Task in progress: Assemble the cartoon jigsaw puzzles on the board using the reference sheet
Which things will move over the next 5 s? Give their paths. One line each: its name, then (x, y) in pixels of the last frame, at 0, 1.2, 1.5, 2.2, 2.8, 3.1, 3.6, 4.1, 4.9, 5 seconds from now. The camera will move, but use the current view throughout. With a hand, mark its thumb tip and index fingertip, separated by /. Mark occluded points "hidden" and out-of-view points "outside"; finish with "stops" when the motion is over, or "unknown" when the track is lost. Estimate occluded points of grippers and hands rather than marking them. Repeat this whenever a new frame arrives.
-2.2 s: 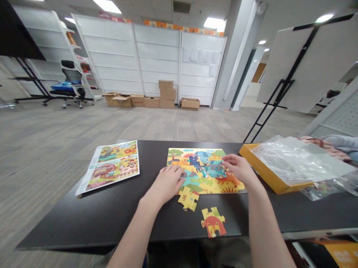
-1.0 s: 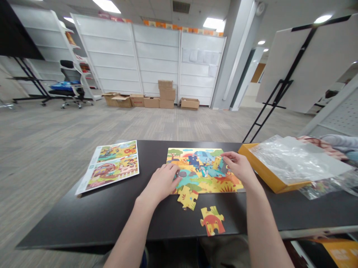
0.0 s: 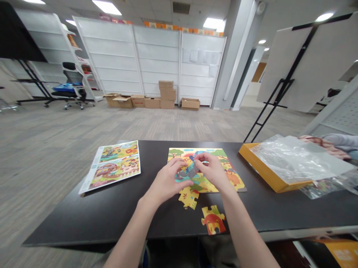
blue-grey hippo puzzle piece: (189, 169) (175, 172) (176, 174) (173, 174) stops
yellow puzzle piece: (189, 197) (189, 197) (189, 197) (191, 199) (198, 172) (218, 163) (209, 170) (208, 170) stops
left hand: (192, 182)/(189, 168) (171, 176)/(176, 175) (177, 180)/(179, 176) (186, 196)/(192, 189) (191, 170)/(189, 165) (183, 173)/(184, 171) (186, 177)/(186, 177) (191, 178)/(191, 176) (208, 183)/(206, 173) (208, 183)/(206, 173)
right hand: (194, 162)/(194, 162) (204, 161)/(204, 162) (203, 162)/(203, 164) (201, 172)/(200, 172) (205, 172)/(205, 169) (220, 161)/(223, 159) (213, 170)/(213, 166) (213, 171)/(211, 168) (211, 173)/(208, 168) (210, 173)/(208, 167)

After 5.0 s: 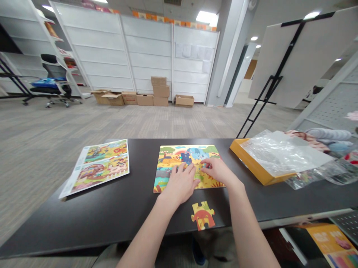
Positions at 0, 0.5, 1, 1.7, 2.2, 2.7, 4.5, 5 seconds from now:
orange lion puzzle piece: (203, 215) (203, 215) (203, 215) (202, 216) (196, 176) (212, 168) (206, 171) (206, 171)
left hand: (199, 180)/(197, 170) (199, 179)/(197, 170) (199, 180)/(197, 172) (198, 230)/(201, 207) (189, 184)/(193, 168) (194, 186)/(195, 176) (165, 175)/(162, 171) (165, 174)/(162, 171)
right hand: (202, 169)/(200, 164) (199, 167)/(197, 161) (201, 166)/(201, 167) (209, 160)/(208, 161) (199, 172)/(200, 166) (214, 163)/(211, 158) unknown

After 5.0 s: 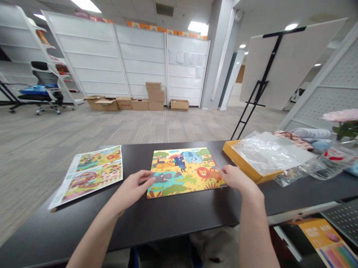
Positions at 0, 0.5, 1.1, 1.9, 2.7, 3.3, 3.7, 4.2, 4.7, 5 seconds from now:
multicolored puzzle piece: hidden hidden hidden (118, 173) (145, 168) (166, 163) (173, 159) (173, 161) (171, 165) (170, 165)
left hand: (158, 178)/(156, 175) (150, 179)/(149, 177) (151, 180)/(150, 177) (127, 170)/(126, 169) unknown
right hand: (220, 171)/(221, 177) (212, 171)/(215, 178) (214, 170)/(217, 176) (218, 167)/(220, 172) (214, 160)/(215, 163) (168, 167)/(172, 164) (177, 158)/(178, 155) (178, 160)/(177, 156) (176, 165)/(175, 162) (177, 165)/(176, 166)

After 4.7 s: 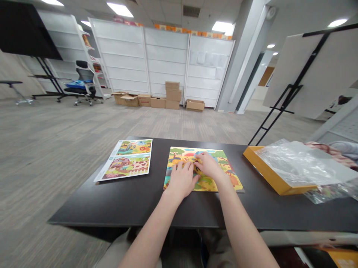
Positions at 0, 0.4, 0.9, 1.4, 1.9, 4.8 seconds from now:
clear bag of puzzle pieces: (328, 194) (328, 194) (328, 194) (328, 194) (328, 194) (231, 138)
left hand: (199, 176)/(194, 167) (199, 175)/(193, 166) (194, 173)/(187, 160) (176, 192)/(172, 169) (175, 185)/(170, 168) (205, 164)/(202, 158)
right hand: (195, 162)/(195, 160) (197, 162)/(195, 163) (204, 162)/(203, 160) (228, 188)/(228, 170) (228, 192)/(226, 169) (269, 119)/(262, 124)

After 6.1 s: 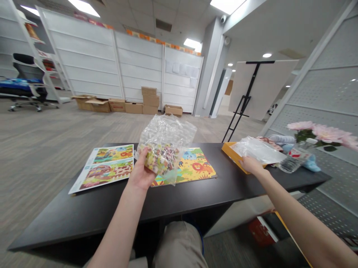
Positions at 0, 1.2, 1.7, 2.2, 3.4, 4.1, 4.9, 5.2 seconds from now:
clear bag of puzzle pieces: (165, 149) (157, 166) (167, 166) (170, 164) (169, 164) (158, 160) (175, 168) (173, 168)
handful of red farm puzzle pieces: hidden hidden hidden hidden (181, 154) (205, 164) stops
left hand: (149, 147)/(154, 147) (148, 158)/(149, 154) (160, 158)/(160, 156) (166, 156)/(162, 153) (159, 154)/(159, 152) (147, 153)/(148, 150) (165, 157)/(166, 156) (165, 158)/(167, 157)
right hand: (240, 160)/(242, 161) (169, 159)/(168, 160) (167, 167)/(170, 165) (170, 164)/(169, 161) (175, 156)/(174, 156) (202, 162)/(202, 160) (177, 160)/(175, 162) (171, 160)/(168, 159)

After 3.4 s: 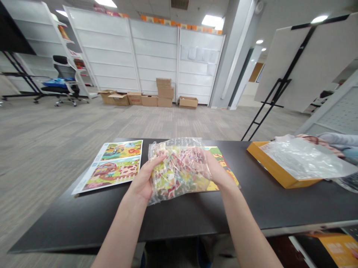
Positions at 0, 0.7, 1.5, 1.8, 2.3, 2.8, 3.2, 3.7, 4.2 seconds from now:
clear bag of puzzle pieces: (178, 169) (165, 163) (185, 175) (183, 176) (184, 176) (185, 177) (183, 174) (186, 176) (175, 171)
handful of red farm puzzle pieces: (194, 159) (225, 170) (228, 173) stops
handful of green and red puzzle pieces: hidden hidden hidden hidden hidden hidden (189, 163) (193, 162) (202, 154)
left hand: (166, 157)/(167, 153) (152, 154)/(154, 150) (173, 161)/(175, 159) (173, 162)/(176, 160) (174, 163)/(176, 159) (174, 163)/(177, 159) (173, 160)/(174, 156) (177, 164)/(178, 158) (165, 161)/(165, 152)
right hand: (185, 162)/(185, 160) (221, 168)/(220, 164) (188, 169)/(185, 169) (180, 168)/(177, 164) (181, 164)/(180, 167) (178, 166)/(176, 162) (183, 160)/(181, 158) (184, 159)/(183, 153) (199, 154)/(201, 150)

